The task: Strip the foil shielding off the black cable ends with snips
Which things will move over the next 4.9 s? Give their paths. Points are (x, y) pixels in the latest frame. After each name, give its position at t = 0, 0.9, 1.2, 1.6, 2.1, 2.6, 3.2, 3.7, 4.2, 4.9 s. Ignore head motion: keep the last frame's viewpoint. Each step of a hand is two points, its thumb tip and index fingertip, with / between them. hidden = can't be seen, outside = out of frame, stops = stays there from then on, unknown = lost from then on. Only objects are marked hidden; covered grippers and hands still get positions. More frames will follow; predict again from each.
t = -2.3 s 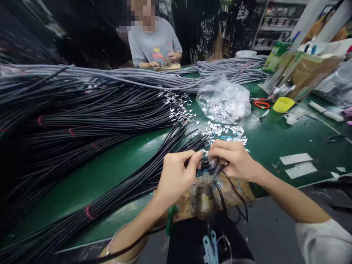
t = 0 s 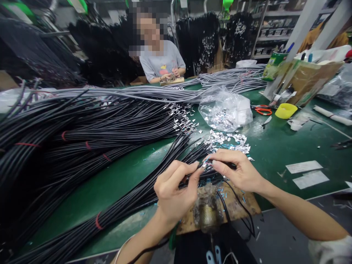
small dark snips: (230, 165) (230, 164) (230, 164) (233, 161) (231, 155) (228, 156) (237, 149) (239, 148) (217, 188) (230, 162)
black cable: (197, 166) (199, 164) (198, 165) (202, 172) (207, 174) (204, 170) (200, 164) (202, 168) (202, 165) (205, 167)
left hand: (197, 169)/(199, 169) (198, 167)/(197, 166) (198, 163)/(200, 171) (205, 165)/(202, 184) (207, 174)/(206, 175) (206, 168)/(206, 180) (202, 161)/(195, 182) (203, 164)/(198, 184) (204, 164)/(197, 185) (206, 167)/(203, 176)
right hand: (212, 165)/(202, 163) (212, 161)/(204, 159) (212, 162)/(204, 158) (211, 166)/(212, 159) (212, 172)/(216, 172) (212, 168)/(216, 170) (217, 152)/(214, 159) (215, 155)/(219, 160) (212, 171)/(208, 168) (212, 158)/(219, 165)

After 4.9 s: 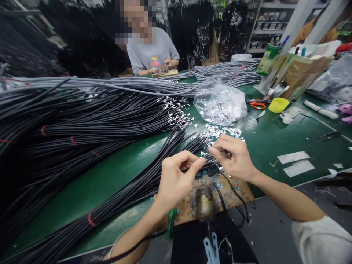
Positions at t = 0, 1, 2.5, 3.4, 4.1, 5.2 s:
small dark snips: (226, 153) (249, 123) (224, 140) (233, 152) (221, 166) (230, 153)
right hand: (209, 149)/(216, 156) (233, 124)/(234, 132) (210, 149)/(211, 153) (217, 150)/(210, 149) (216, 156)/(209, 153) (215, 153)/(210, 154)

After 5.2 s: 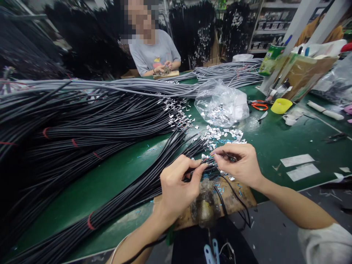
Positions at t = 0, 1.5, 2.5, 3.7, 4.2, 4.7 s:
small dark snips: (231, 157) (231, 157) (230, 158) (229, 158) (221, 168) (242, 147)
black cable: (202, 163) (202, 163) (200, 163) (200, 162) (192, 155) hidden
left hand: (203, 165)/(201, 169) (204, 165)/(202, 169) (198, 162)/(201, 168) (198, 163)/(201, 168) (195, 157)/(197, 164) (196, 160)/(196, 157)
right hand: (216, 157)/(211, 158) (216, 156)/(211, 157) (214, 161)/(208, 156) (214, 162)/(209, 158) (215, 164)/(210, 164) (223, 143)/(222, 145)

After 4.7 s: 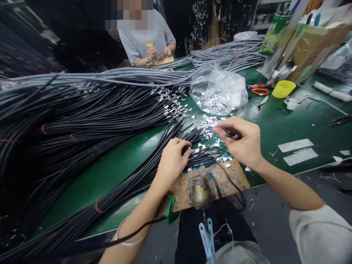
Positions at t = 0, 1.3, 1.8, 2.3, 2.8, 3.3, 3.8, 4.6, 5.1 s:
small dark snips: (234, 134) (218, 145) (215, 142) (214, 148) (218, 144) (220, 147) (225, 149) (216, 142) (218, 143)
black cable: hidden (194, 145) (186, 147) (186, 147) (192, 150) (195, 149) (195, 147) (193, 149) (191, 149)
left hand: (192, 150)/(192, 147) (194, 151)/(196, 137) (189, 148)/(188, 152) (188, 147)/(188, 151) (194, 152)/(194, 159) (195, 150)/(198, 151) (199, 147)/(201, 157) (197, 152)/(194, 156) (191, 149)/(192, 153)
right hand: (214, 131)/(213, 132) (204, 147)/(198, 145) (199, 146)/(194, 132) (196, 148)/(189, 146) (197, 146)/(198, 150) (201, 149)/(205, 154) (215, 138)/(212, 142) (201, 144)/(198, 146) (200, 144)/(200, 150)

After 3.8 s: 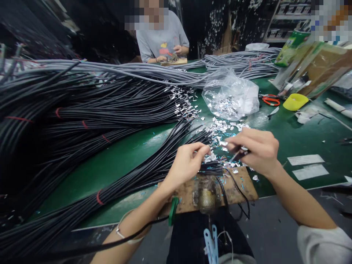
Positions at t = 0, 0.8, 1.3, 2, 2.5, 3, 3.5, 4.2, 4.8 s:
small dark snips: (238, 155) (229, 147) (232, 148) (218, 179) (226, 155) (226, 154) (231, 151) (226, 151) (234, 149)
black cable: (205, 150) (204, 152) (203, 151) (201, 150) (197, 149) (198, 149) (200, 154) (210, 157) (205, 150)
left hand: (209, 149)/(210, 160) (208, 154)/(204, 158) (202, 151)/(203, 155) (202, 153)/(202, 156) (198, 152)/(198, 156) (199, 152)/(198, 151) (202, 151)/(202, 165) (210, 158)/(205, 162) (206, 153)/(208, 159)
right hand: (229, 143)/(224, 146) (214, 147)/(210, 148) (213, 147)/(212, 153) (210, 163)/(204, 150) (210, 152)/(200, 147) (210, 150)/(202, 145) (211, 151)/(207, 146) (212, 152)/(214, 156) (216, 147)/(212, 146)

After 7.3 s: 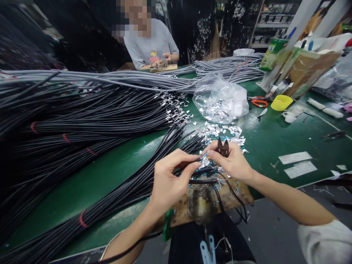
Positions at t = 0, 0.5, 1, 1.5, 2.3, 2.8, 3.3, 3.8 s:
small dark snips: (223, 148) (225, 153) (232, 158) (224, 156) stops
black cable: (198, 158) (199, 159) (193, 156) stops
left hand: (198, 162)/(200, 160) (202, 163)/(201, 163) (193, 158)/(195, 161) (191, 158)/(193, 164) (190, 159)/(191, 162) (190, 159)/(190, 163) (191, 158)/(190, 157) (192, 159)/(192, 158)
right hand: (205, 152)/(203, 158) (208, 156)/(204, 150) (212, 155)/(205, 143) (206, 154)/(197, 150) (204, 155)/(196, 152) (204, 155)/(196, 151) (205, 153)/(197, 149) (204, 153)/(199, 150)

